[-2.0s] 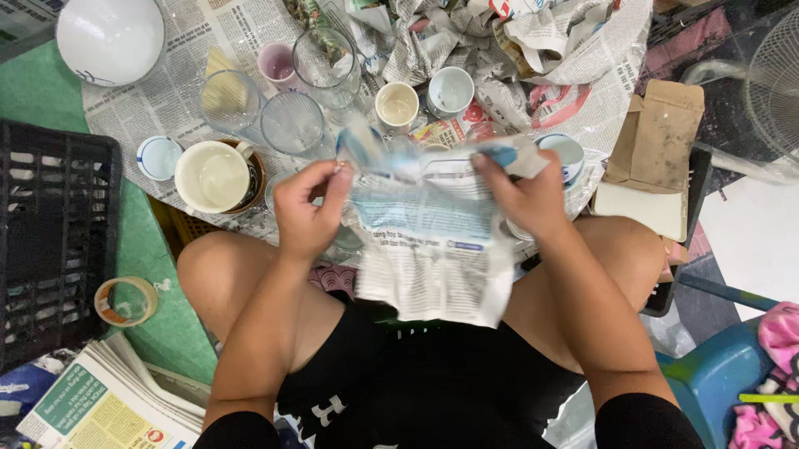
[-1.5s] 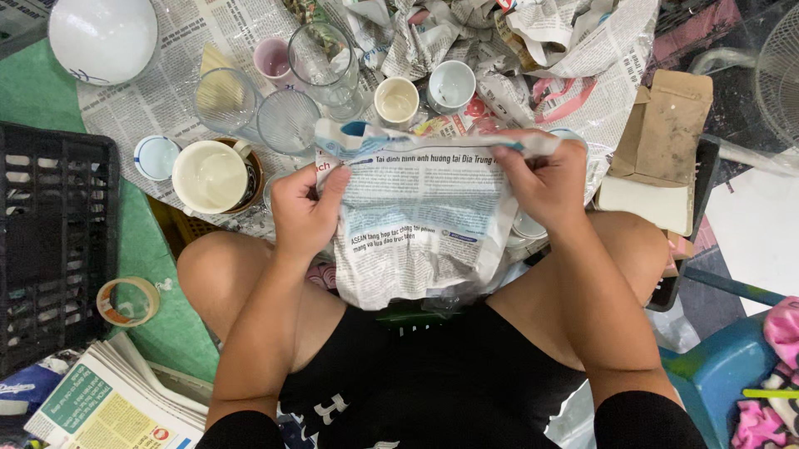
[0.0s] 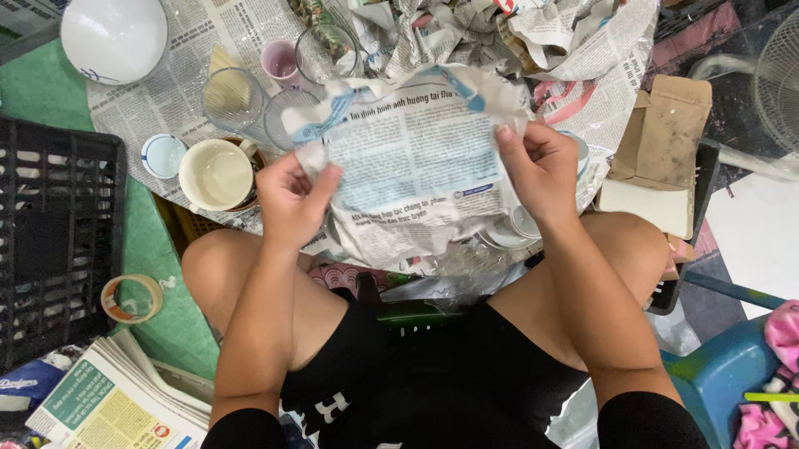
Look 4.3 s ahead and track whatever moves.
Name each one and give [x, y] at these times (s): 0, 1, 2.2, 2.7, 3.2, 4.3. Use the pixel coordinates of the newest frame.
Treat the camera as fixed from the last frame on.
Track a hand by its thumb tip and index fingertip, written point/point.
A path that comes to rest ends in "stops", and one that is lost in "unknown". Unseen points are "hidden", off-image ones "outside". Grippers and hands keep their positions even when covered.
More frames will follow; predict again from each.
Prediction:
newspaper sheet with pale blue text panel: [409, 168] [433, 159] [416, 197] [431, 232] [430, 229] [448, 210]
left hand: [333, 165]/[332, 157] [349, 170]/[349, 150] [337, 174]/[337, 162] [398, 224]/[386, 182] [392, 218]/[372, 211] [390, 203]/[383, 197]
right hand: [503, 132]/[493, 133] [520, 125]/[512, 119] [511, 155]/[506, 148] [464, 199]/[480, 166] [466, 182]/[468, 176] [505, 140]/[503, 141]

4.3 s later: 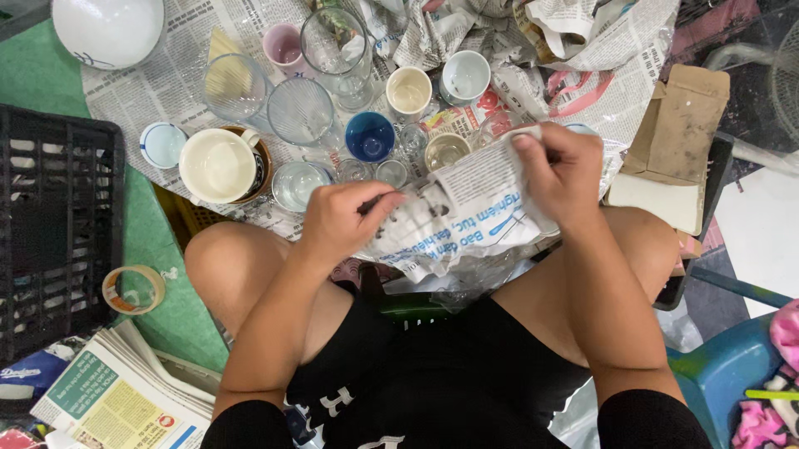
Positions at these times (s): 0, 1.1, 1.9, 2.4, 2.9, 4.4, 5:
newspaper sheet with pale blue text panel: [459, 208] [425, 160] [413, 159] [399, 151] [407, 150] [421, 216] [424, 179]
left hand: [401, 200]/[393, 194] [408, 191]/[400, 172] [373, 169]/[377, 166] [359, 157]/[362, 153] [376, 168]/[379, 157] [393, 195]/[391, 180] [385, 178]/[387, 168]
right hand: [520, 137]/[517, 138] [463, 202]/[497, 108] [463, 163]/[455, 162] [444, 188]/[442, 184] [454, 166]/[447, 151] [449, 215]/[455, 152] [463, 184]/[458, 166]

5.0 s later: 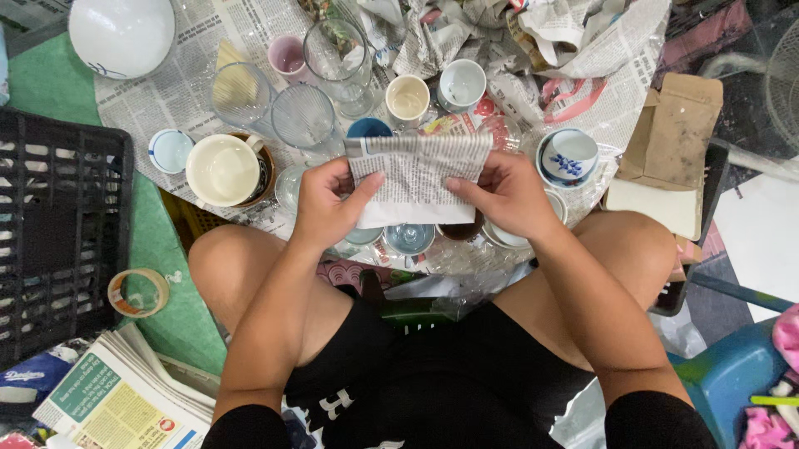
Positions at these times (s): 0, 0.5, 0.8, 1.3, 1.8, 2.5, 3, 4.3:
newspaper sheet with pale blue text panel: [416, 181] [423, 191] [419, 193] [421, 201] [415, 227] [415, 189] [415, 194] [416, 205]
left hand: [378, 180]/[379, 171] [364, 197]/[383, 176] [356, 185]/[379, 177] [388, 194]/[388, 176] [413, 207]/[406, 195] [406, 195]/[401, 182] [402, 199]/[398, 182] [403, 189]/[402, 174]
right hand: [454, 186]/[449, 168] [467, 178]/[463, 163] [492, 179]/[463, 179] [459, 187]/[454, 143] [443, 194]/[440, 184] [434, 200]/[429, 166] [431, 192]/[441, 191] [432, 198]/[428, 175]

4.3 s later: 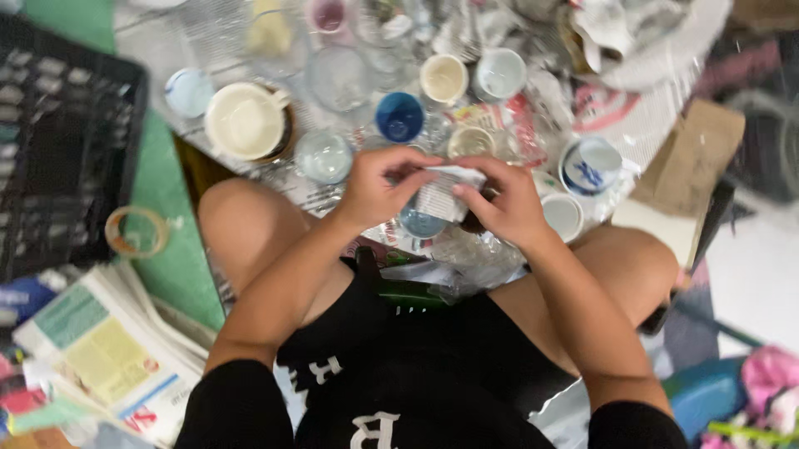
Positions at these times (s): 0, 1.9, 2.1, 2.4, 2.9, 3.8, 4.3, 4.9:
right hand: [461, 187]/[460, 163] [273, 358]/[235, 316] [244, 391]/[205, 349] [265, 367]/[229, 324] [343, 285]/[329, 235] [468, 56]/[464, 61] [459, 58]/[456, 60] [493, 21]/[468, 16]

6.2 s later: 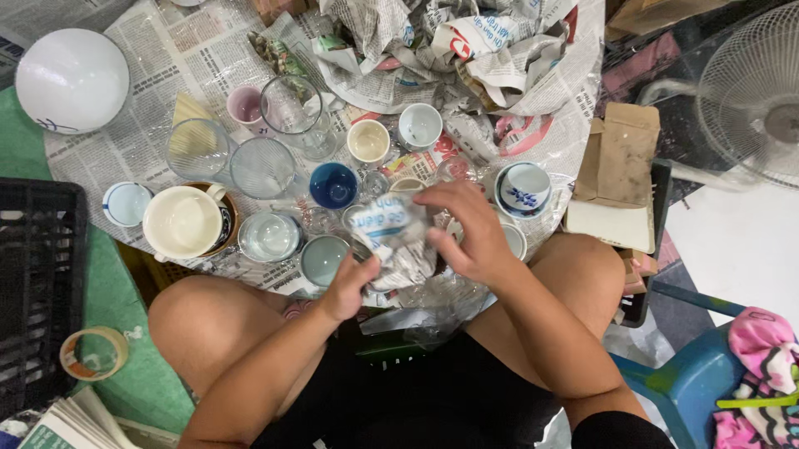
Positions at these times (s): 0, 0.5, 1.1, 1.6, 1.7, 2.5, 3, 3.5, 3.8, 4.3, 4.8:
newspaper sheet with blue 'Gỡ điểm' headline: [393, 239] [401, 244] [399, 256] [394, 252] [395, 248] [379, 248] [345, 221] [379, 242] [388, 246] [393, 246] [402, 238]
small white saucer: hidden hidden hidden hidden hidden hidden [471, 152] [424, 113] [419, 122] stops
left hand: [371, 258]/[393, 234] [384, 256]/[400, 234] [375, 238]/[401, 231] [370, 234]/[387, 230] [369, 232]/[383, 225] [333, 226]/[362, 209] [254, 196]/[284, 180] [320, 202]/[350, 204] [337, 206]/[363, 211] [347, 208]/[369, 206] [395, 266]/[372, 183]
right hand: [427, 230]/[422, 201] [419, 220]/[421, 212] [428, 238]/[432, 234] [432, 235]/[424, 240] [430, 237]/[423, 229] [433, 237]/[436, 219] [503, 154]/[511, 149] [453, 114]/[460, 108] [446, 124]/[452, 119] [461, 118]/[470, 109] [425, 230]/[403, 191]

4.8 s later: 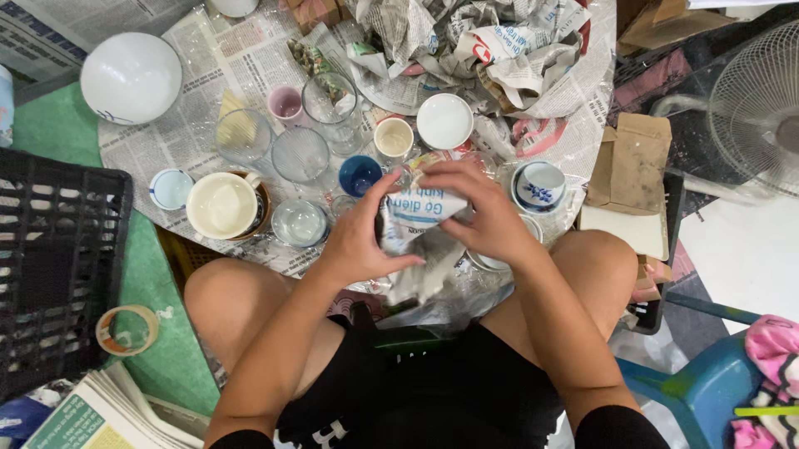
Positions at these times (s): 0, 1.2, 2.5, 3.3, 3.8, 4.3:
newspaper sheet with blue 'Gỡ điểm' headline: [422, 231] [415, 235] [411, 182] [426, 248] [423, 238] [423, 252]
left hand: [413, 259]/[395, 176] [350, 183]/[347, 188] [370, 217]/[373, 211] [351, 220]/[367, 208] [339, 218]/[371, 212] [407, 250]/[405, 227]
right hand: [445, 224]/[425, 185] [455, 205]/[460, 210] [471, 190]/[461, 181] [476, 211]/[473, 197] [478, 198]/[471, 189] [440, 251]/[442, 222]

